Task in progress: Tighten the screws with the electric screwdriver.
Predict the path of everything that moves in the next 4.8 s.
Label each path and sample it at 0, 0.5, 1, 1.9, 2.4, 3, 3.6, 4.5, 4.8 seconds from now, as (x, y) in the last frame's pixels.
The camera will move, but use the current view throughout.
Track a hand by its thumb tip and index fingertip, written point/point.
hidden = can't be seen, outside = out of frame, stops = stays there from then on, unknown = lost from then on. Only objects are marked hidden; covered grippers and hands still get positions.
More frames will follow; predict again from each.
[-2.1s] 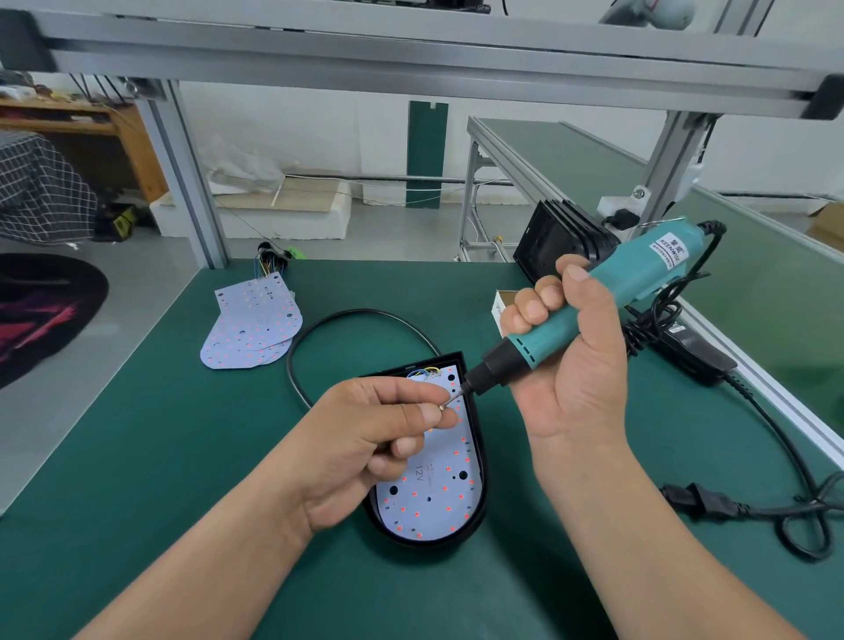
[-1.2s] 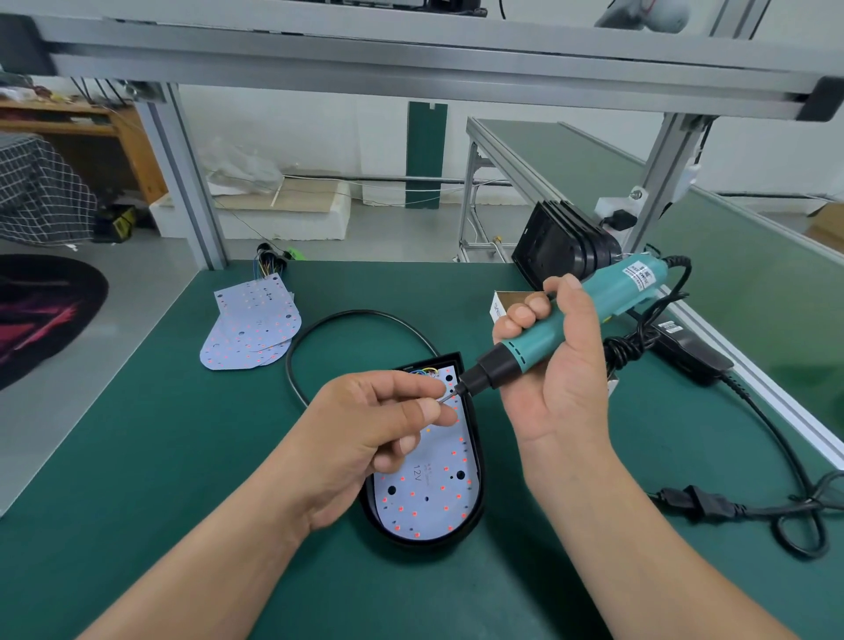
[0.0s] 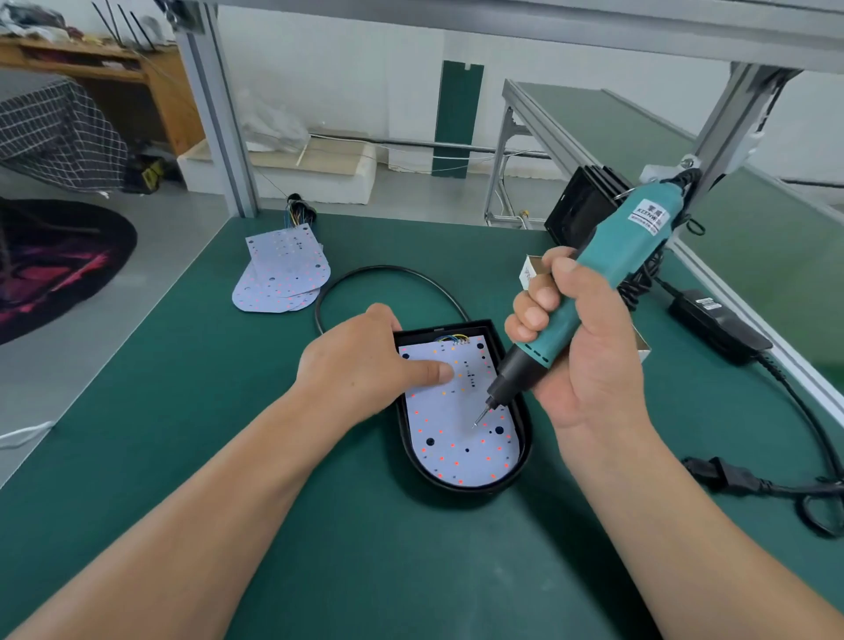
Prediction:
teal electric screwdriver: (589, 282) (572, 284) (564, 273) (608, 268) (650, 283) (669, 282) (671, 279) (673, 273) (655, 274)
small silver screw: (476, 424) (470, 444) (464, 450) (483, 446) stops
left hand: (452, 368)/(395, 339) (450, 369)/(393, 343) (453, 365)/(391, 337) (450, 357)/(393, 339) (419, 321)/(426, 317) (475, 357)/(494, 346) (494, 370)/(495, 361) (486, 369)/(492, 360) (478, 360)/(482, 344)
right hand: (547, 265)/(551, 266) (521, 286)/(518, 278) (488, 318)/(486, 298) (531, 284)/(525, 269) (629, 248)/(627, 248) (651, 241)/(648, 239) (658, 237)/(653, 231) (647, 237)/(643, 230) (636, 231)/(625, 233)

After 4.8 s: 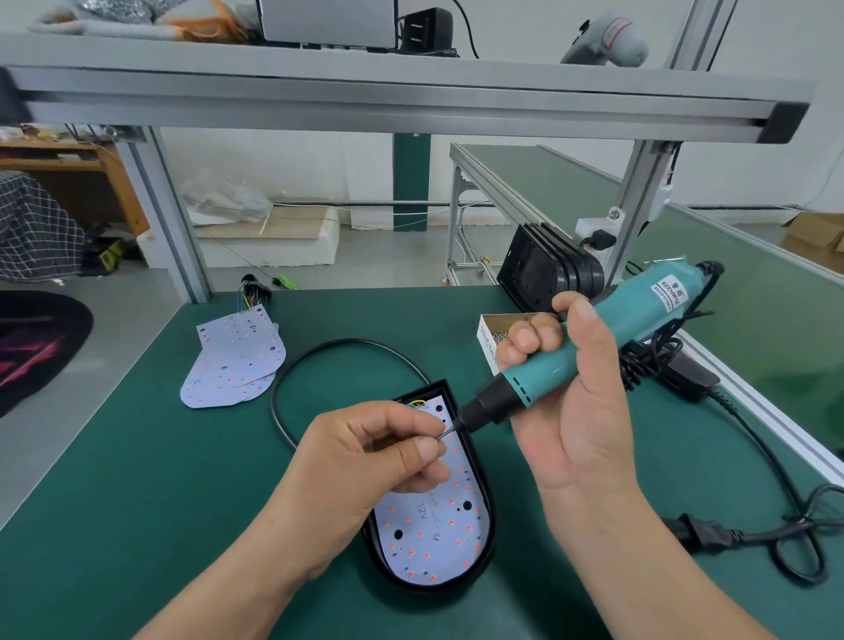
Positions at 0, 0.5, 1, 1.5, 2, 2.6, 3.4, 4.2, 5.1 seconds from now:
teal electric screwdriver: (587, 343) (587, 347) (594, 341) (564, 337) (531, 323) (537, 324) (561, 331) (709, 346) (707, 347)
assembled black casing with LED board: (427, 491) (427, 491) (437, 515) (439, 519) (441, 519) (440, 520) (446, 511) (440, 497) (440, 497)
small silver screw: (439, 438) (446, 432) (456, 426) (451, 450) (445, 453) (448, 454) hidden hidden hidden
left hand: (432, 445)/(435, 427) (385, 396)/(398, 380) (435, 449)/(399, 438) (436, 450)/(398, 438) (437, 447)/(399, 435) (438, 448)/(398, 437) (455, 449)/(431, 430) (474, 361)/(480, 370) (532, 375)/(548, 384)
right hand: (563, 304)/(553, 307) (574, 303)/(564, 316) (564, 307)/(564, 317) (519, 317)/(527, 325) (474, 331)/(479, 333) (471, 353)/(466, 334) (489, 361)/(485, 334) (717, 304)/(701, 312) (705, 306)/(695, 312)

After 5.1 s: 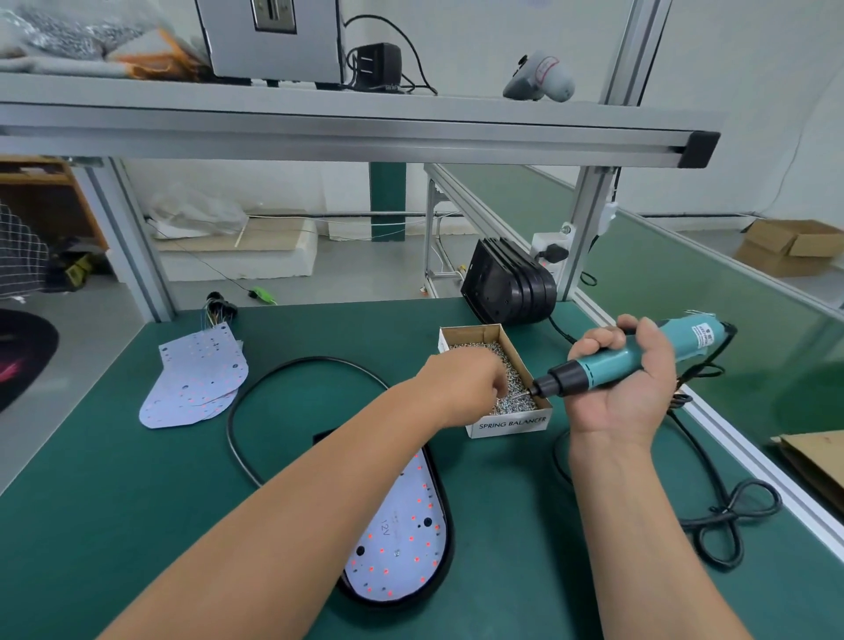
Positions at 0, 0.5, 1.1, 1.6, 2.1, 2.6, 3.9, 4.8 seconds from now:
teal electric screwdriver: (633, 356) (599, 349) (509, 357) (508, 359) (511, 360) (497, 356) (458, 359) (409, 353)
small silver screw: hidden hidden (371, 461) (368, 463) (368, 463) (363, 456) (347, 460) (323, 480)
left hand: (484, 385)/(500, 393) (421, 372)/(438, 370) (370, 472)/(370, 451) (366, 468)/(364, 448) (366, 466)/(364, 446) (359, 464)/(356, 448) (367, 493)/(335, 442) (365, 488)/(335, 442)
right hand: (630, 319)/(621, 325) (588, 314)/(583, 320) (494, 321)/(480, 321) (487, 324)/(478, 327) (489, 327)/(480, 328) (474, 329)/(463, 328) (427, 333)/(432, 342) (357, 363)/(367, 350)

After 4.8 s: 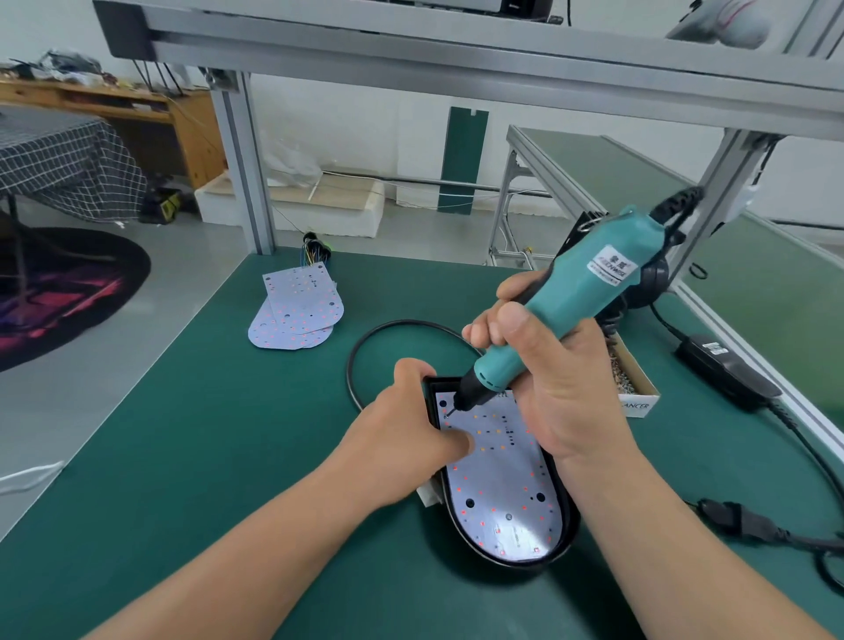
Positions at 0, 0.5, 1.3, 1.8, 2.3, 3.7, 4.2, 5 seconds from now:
teal electric screwdriver: (564, 301) (535, 301) (651, 303) (701, 404) hidden (700, 405) stops
assembled black casing with LED board: (500, 471) (498, 472) (493, 457) (481, 445) (479, 443) (475, 404) (482, 399) (831, 359)
left hand: (463, 436)/(435, 388) (464, 436)/(434, 385) (459, 429)/(439, 378) (438, 398)/(424, 349) (438, 382)/(417, 345) (422, 377)/(437, 355) (431, 376)/(467, 359) (423, 382)/(450, 372)
right hand: (495, 306)/(503, 296) (455, 329)/(466, 324) (612, 277)/(599, 285) (665, 370)/(688, 367) (651, 329)/(648, 317) (500, 359)/(486, 366) (498, 374)/(479, 357) outside

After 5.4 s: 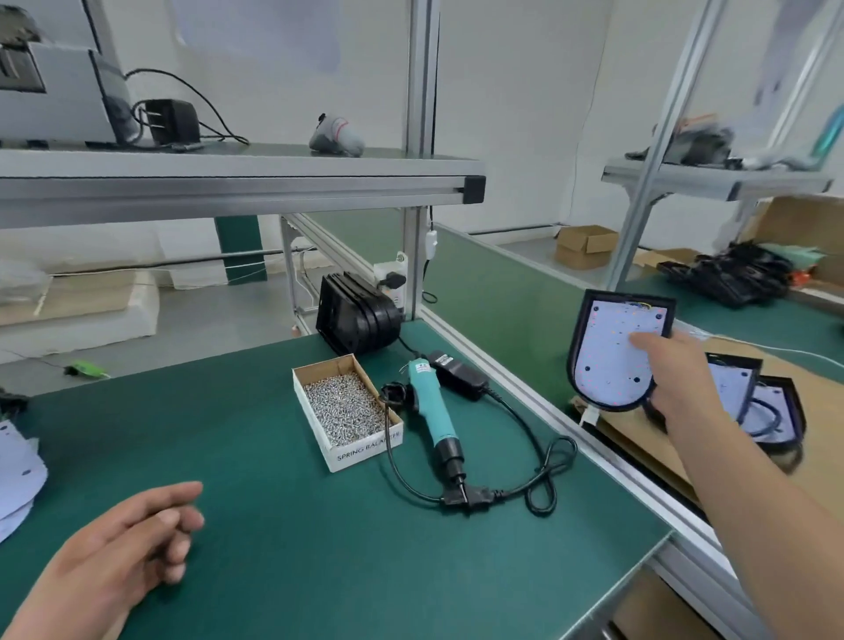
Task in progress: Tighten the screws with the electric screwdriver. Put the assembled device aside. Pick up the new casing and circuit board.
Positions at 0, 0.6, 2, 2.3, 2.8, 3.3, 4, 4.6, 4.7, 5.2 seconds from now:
assembled black casing with LED board: (620, 350) (684, 377) hidden hidden hidden hidden hidden hidden hidden hidden
empty black casing: (342, 317) (342, 317) (339, 317) (339, 317) (297, 307) (248, 526) (250, 536) stops
white LED circuit board with cable: (13, 472) (13, 472) (13, 472) (13, 472) (13, 472) (13, 472) (13, 472) (6, 483) (39, 464) (61, 412)
left hand: (164, 524)/(195, 498) (165, 519)/(196, 497) (191, 509)/(206, 494) (174, 515)/(200, 491) (171, 510)/(196, 490) (153, 517)/(140, 460) (83, 510)/(84, 483) (73, 511)/(72, 490) (74, 509)/(69, 490) (78, 508)/(87, 492)
right hand: (633, 339)/(633, 333) (695, 362)/(713, 348) (347, 301)/(358, 297) (363, 303)/(360, 299) (326, 311)/(319, 292) (244, 523)/(242, 461) outside/(1, 416) outside (5, 414)/(10, 413) (17, 361)/(14, 367)

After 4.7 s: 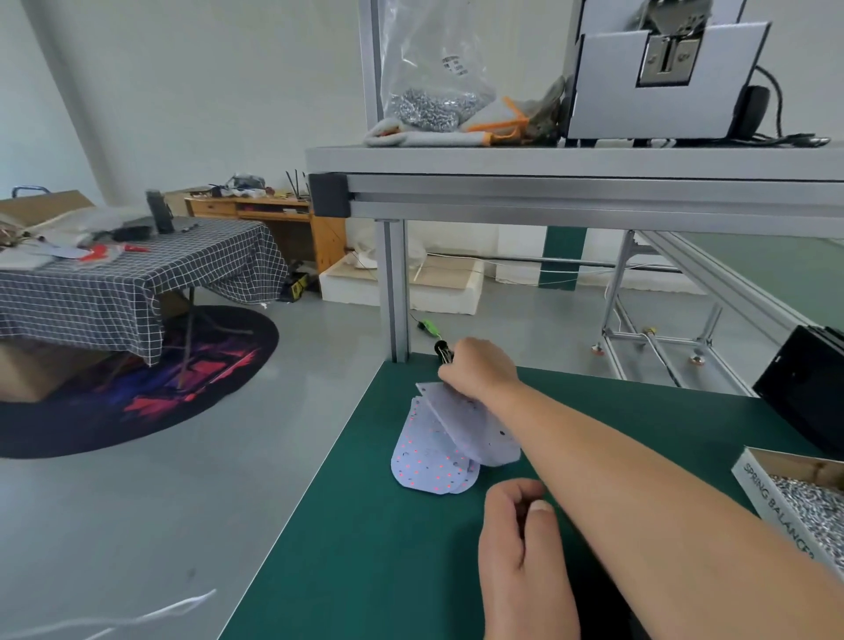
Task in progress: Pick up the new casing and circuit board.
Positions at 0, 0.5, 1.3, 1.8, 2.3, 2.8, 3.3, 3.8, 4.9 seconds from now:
white LED circuit board with cable: (471, 424) (509, 393) (592, 469) (662, 588) (607, 548) (622, 550) (673, 587) (540, 507) (651, 600)
left hand: (537, 508)/(559, 500) (543, 511)/(562, 505) (611, 514)/(534, 436) (628, 543)/(624, 504) (575, 487)/(595, 460) (566, 486)/(607, 485) (627, 526)/(635, 500) (531, 471)/(547, 486) (597, 523)/(624, 517)
right hand: (459, 372)/(466, 374) (485, 335)/(490, 342) (605, 355)/(610, 382) (702, 429)/(688, 366) (621, 514)/(645, 542) (664, 562)/(675, 566) (692, 576)/(653, 533) (791, 485)/(769, 475) (788, 542)/(759, 551)

